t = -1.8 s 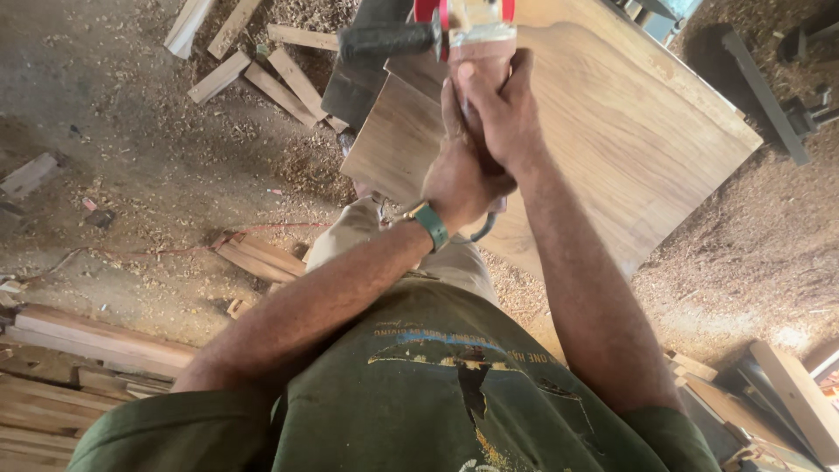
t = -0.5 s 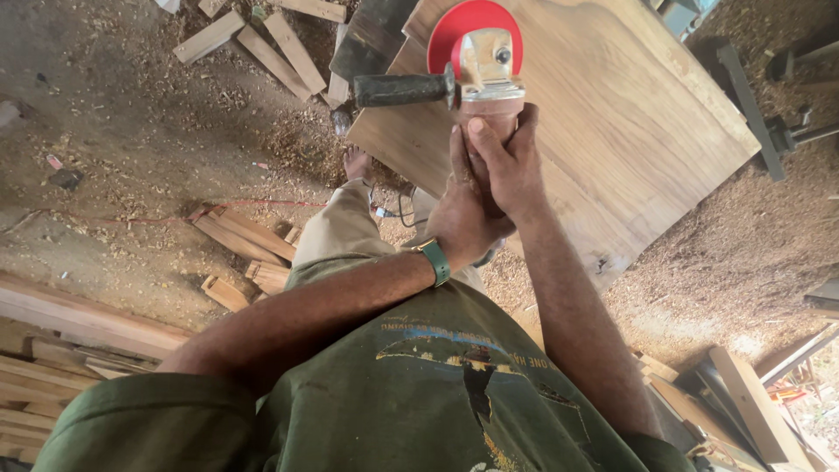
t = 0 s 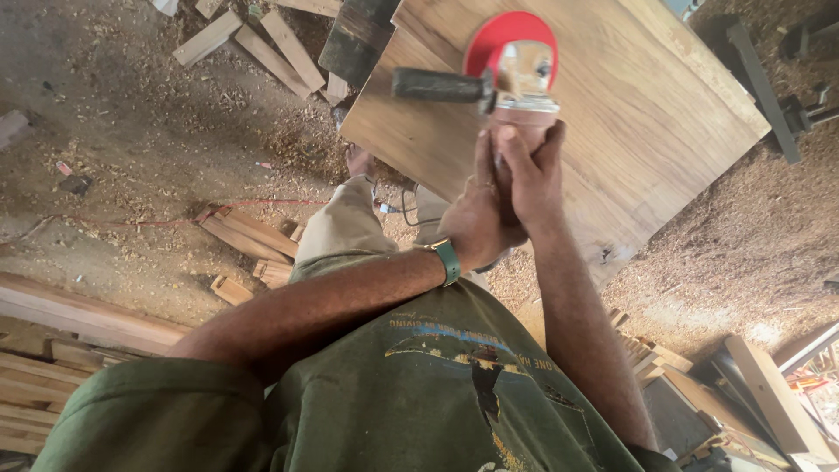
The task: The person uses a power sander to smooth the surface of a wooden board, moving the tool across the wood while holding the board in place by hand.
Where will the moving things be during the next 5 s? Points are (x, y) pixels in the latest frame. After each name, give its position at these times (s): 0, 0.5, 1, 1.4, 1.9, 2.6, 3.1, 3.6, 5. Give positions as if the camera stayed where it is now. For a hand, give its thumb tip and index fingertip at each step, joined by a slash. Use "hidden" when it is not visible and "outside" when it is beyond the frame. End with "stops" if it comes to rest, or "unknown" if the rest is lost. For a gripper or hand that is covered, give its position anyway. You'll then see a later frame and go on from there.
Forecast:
left hand: (524, 229)/(476, 136) (523, 227)/(475, 132) (501, 178)/(438, 120) (548, 154)/(482, 44) (541, 218)/(516, 121) (503, 231)/(504, 163) (520, 273)/(514, 175) (481, 213)/(445, 128) (543, 220)/(549, 143)
right hand: (511, 132)/(534, 116) (505, 135)/(534, 118) (444, 83)/(476, 62) (526, 35)/(545, 38) (550, 118)/(568, 109) (480, 140)/(506, 126) (556, 188)/(574, 180) (444, 116)/(473, 103) (542, 136)/(561, 123)

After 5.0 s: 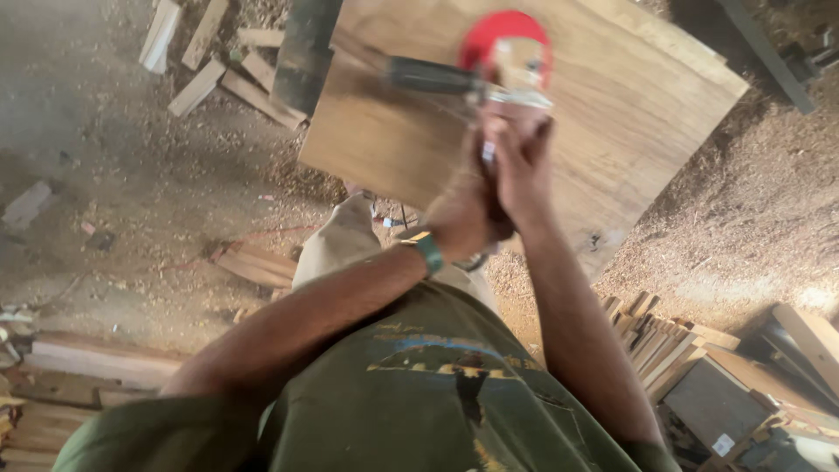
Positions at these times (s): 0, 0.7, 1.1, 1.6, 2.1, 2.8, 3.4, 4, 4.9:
large wooden board: (531, 105) (531, 105) (558, 115) (566, 136) (566, 120) stops
left hand: (523, 205)/(506, 127) (498, 195)/(508, 163) (402, 173)/(372, 144) (380, 174)/(343, 161) (464, 214)/(430, 138) (410, 153)/(468, 144) (503, 241)/(449, 158) (486, 221)/(442, 149) (458, 226)/(467, 176)
right hand: (500, 120)/(525, 103) (465, 99)/(494, 92) (510, 166)/(550, 139) (492, 169)/(522, 138) (425, 133)/(458, 121) (423, 142)/(452, 123) (481, 155)/(507, 144) (463, 144)/(495, 125) (420, 151)/(450, 133)

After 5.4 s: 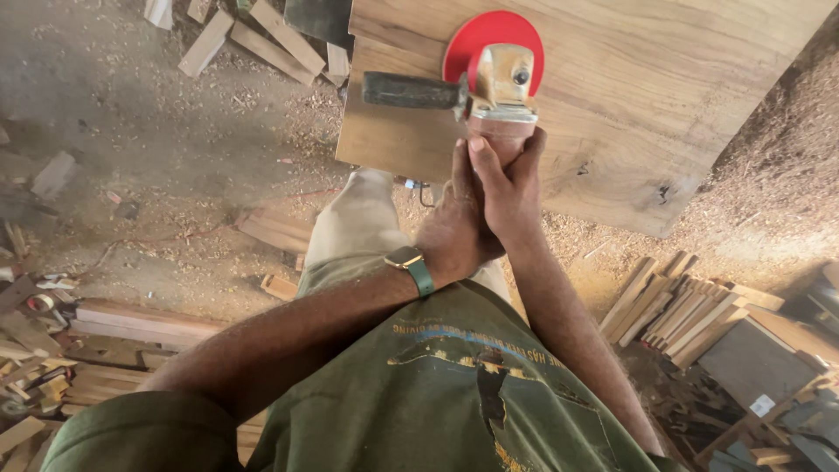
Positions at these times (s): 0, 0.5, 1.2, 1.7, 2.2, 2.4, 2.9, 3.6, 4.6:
left hand: (518, 231)/(461, 140) (523, 196)/(514, 121) (549, 197)/(516, 106) (534, 180)/(487, 83) (520, 145)/(476, 56) (537, 176)/(503, 67) (486, 118)/(485, 48) (492, 115)/(413, 14) (549, 169)/(518, 59)
right hand: (481, 144)/(512, 122) (519, 122)/(551, 103) (530, 103)/(561, 93) (517, 86)/(542, 66) (491, 55)/(535, 42) (548, 59)/(582, 52) (446, 8)/outside outside (554, 61)/(581, 36)

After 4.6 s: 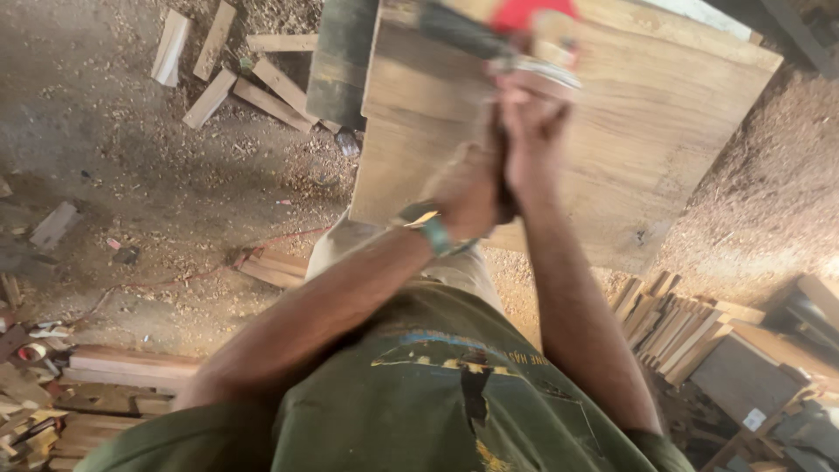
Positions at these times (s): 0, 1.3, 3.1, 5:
left hand: (518, 195)/(481, 98) (463, 115)/(513, 100) (490, 130)/(509, 124) (409, 142)/(473, 149)
right hand: (514, 98)/(540, 72) (463, 69)/(497, 57) (443, 79)/(462, 56) (420, 101)/(431, 67)

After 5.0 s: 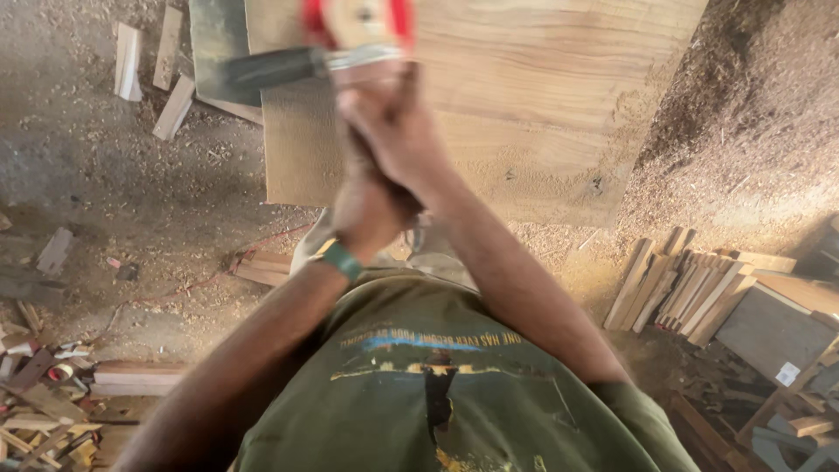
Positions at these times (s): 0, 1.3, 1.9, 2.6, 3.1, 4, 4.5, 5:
left hand: (352, 132)/(428, 132) (356, 85)/(439, 83) (462, 109)/(528, 102) (512, 172)/(461, 89) (454, 188)/(417, 123) (471, 220)/(464, 174) (514, 224)/(477, 125) (362, 170)/(398, 169)
right hand: (357, 87)/(374, 50) (370, 42)/(405, 19) (498, 87)/(494, 48) (467, 105)/(506, 87) (385, 105)/(414, 58) (413, 134)/(451, 115) (513, 130)/(557, 116) (317, 121)/(363, 89)

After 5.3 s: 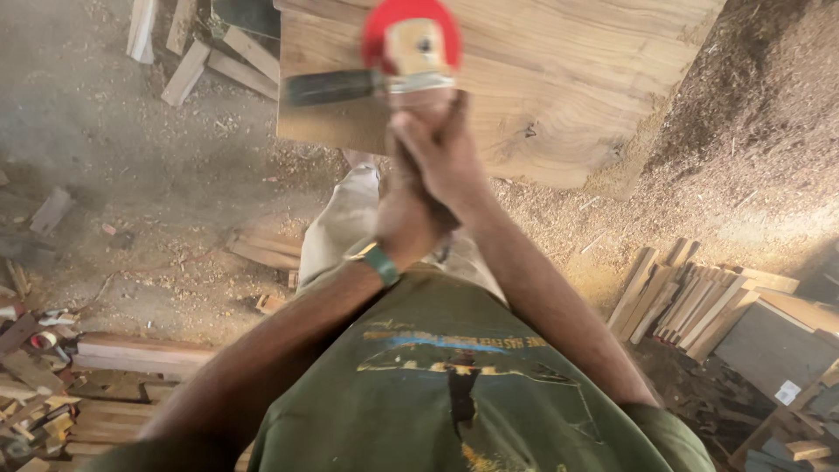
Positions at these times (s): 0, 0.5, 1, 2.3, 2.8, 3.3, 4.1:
left hand: (463, 182)/(424, 126) (541, 213)/(529, 116) (441, 144)/(446, 113) (370, 86)/(439, 108) (606, 165)/(580, 104) (372, 103)/(448, 92) (373, 107)/(386, 77)
right hand: (404, 118)/(452, 93) (538, 130)/(572, 117) (414, 76)/(442, 50) (354, 45)/(396, 16) (631, 92)/(653, 90) (383, 65)/(425, 30) (371, 80)/(419, 45)

